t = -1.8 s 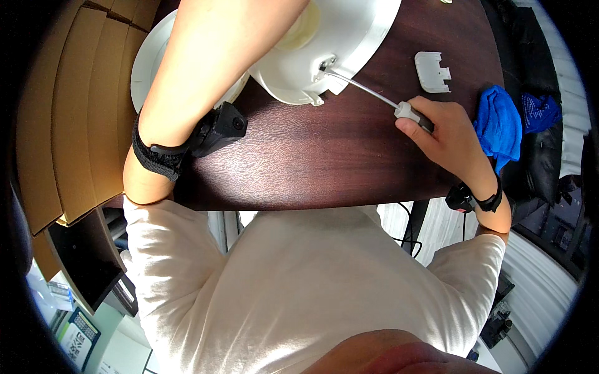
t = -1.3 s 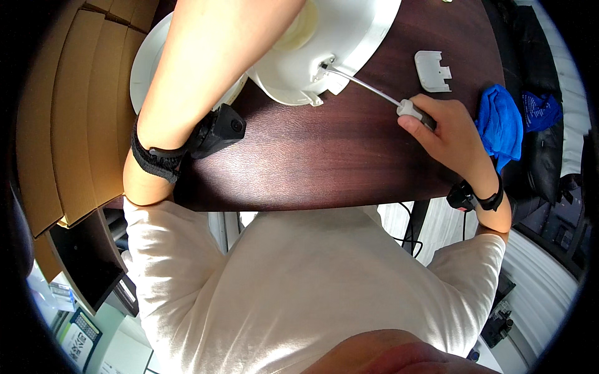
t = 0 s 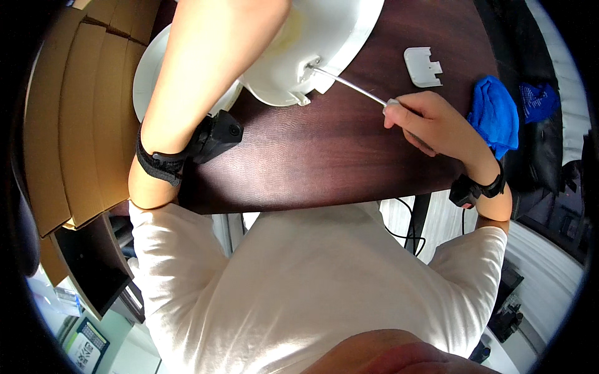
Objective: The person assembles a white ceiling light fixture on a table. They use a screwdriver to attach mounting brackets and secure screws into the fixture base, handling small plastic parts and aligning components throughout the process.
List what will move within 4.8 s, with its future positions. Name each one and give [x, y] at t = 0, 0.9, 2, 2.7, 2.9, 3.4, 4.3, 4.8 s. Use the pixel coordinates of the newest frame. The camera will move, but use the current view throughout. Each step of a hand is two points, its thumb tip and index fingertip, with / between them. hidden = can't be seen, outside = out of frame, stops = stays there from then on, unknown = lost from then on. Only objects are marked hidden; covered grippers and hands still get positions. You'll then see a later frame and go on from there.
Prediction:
gray and white screwdriver: [388, 105] [390, 98] [385, 100] [379, 103] [378, 105] [379, 107] [397, 93] [399, 93]
right hand: [385, 109]/[394, 133] [390, 112]/[400, 107] [385, 108]/[396, 114] [377, 107]/[387, 125] [377, 107]/[383, 131] [381, 107]/[386, 130] [396, 105]/[410, 101] [397, 104]/[414, 102]

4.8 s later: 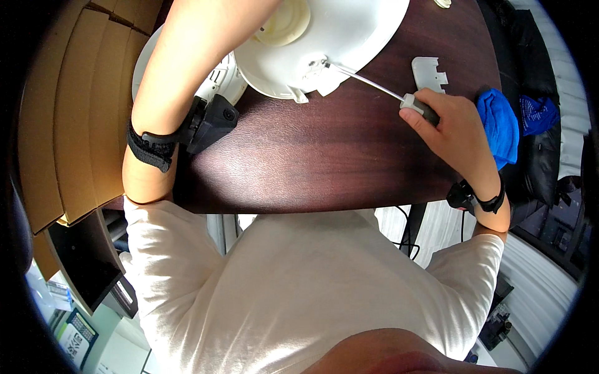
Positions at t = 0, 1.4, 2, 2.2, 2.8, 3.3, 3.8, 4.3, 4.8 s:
round white plastic cover with brackets: [320, 28] [324, 7] [332, 73] [332, 74] [333, 74] [333, 72] [337, 70] [332, 71] [331, 70]
gray and white screwdriver: [405, 101] [400, 104] [417, 151] [416, 153] [427, 148] [418, 146] [415, 154] [414, 147] [413, 159]
left hand: outside outside [313, 7]/outside [319, 7]/outside [315, 1]/outside [312, 0]/outside [317, 4]/outside [309, 2]/outside [310, 2]/outside
right hand: [403, 112]/[420, 111] [398, 116]/[411, 111] [415, 163]/[429, 157] [415, 165]/[429, 161] [426, 157]/[453, 160] [424, 160]/[442, 151] [438, 176]/[439, 161] [459, 183]/[446, 160] [446, 204]/[437, 177]

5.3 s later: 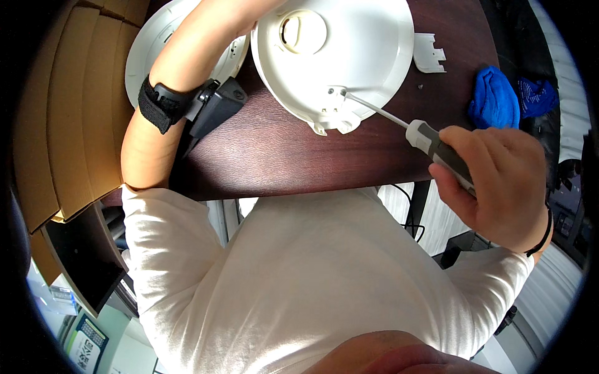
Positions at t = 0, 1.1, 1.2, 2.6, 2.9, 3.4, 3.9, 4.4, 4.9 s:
round white plastic cover with brackets: [332, 44] [331, 44] [330, 44] [341, 37] [339, 35] [343, 33] [343, 34] [349, 32] [349, 26]
gray and white screwdriver: [416, 132] [425, 126] [425, 126] [429, 121] [433, 118] [434, 123] [430, 116] [421, 115] [408, 122]
left hand: outside outside outside outside [307, 1]/outside outside [311, 9]/outside [321, 3]/outside outside
right hand: [451, 175]/[449, 145] [448, 162]/[446, 132] [448, 163]/[446, 132] [450, 156]/[450, 129] [452, 156]/[454, 128] [453, 158]/[457, 130] [457, 156]/[458, 124] [443, 152]/[443, 123] [425, 160]/[422, 137]

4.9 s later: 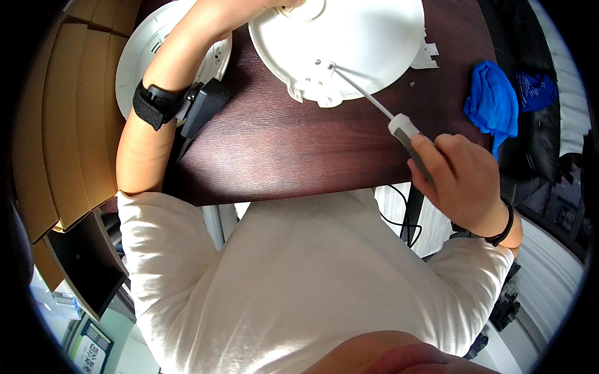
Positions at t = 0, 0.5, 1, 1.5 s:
gray and white screwdriver: [398, 123] [380, 127] [365, 122] [387, 107]
right hand: [417, 162]/[412, 139] [409, 178]/[395, 156] [383, 169]/[378, 164] [423, 157]/[410, 146]

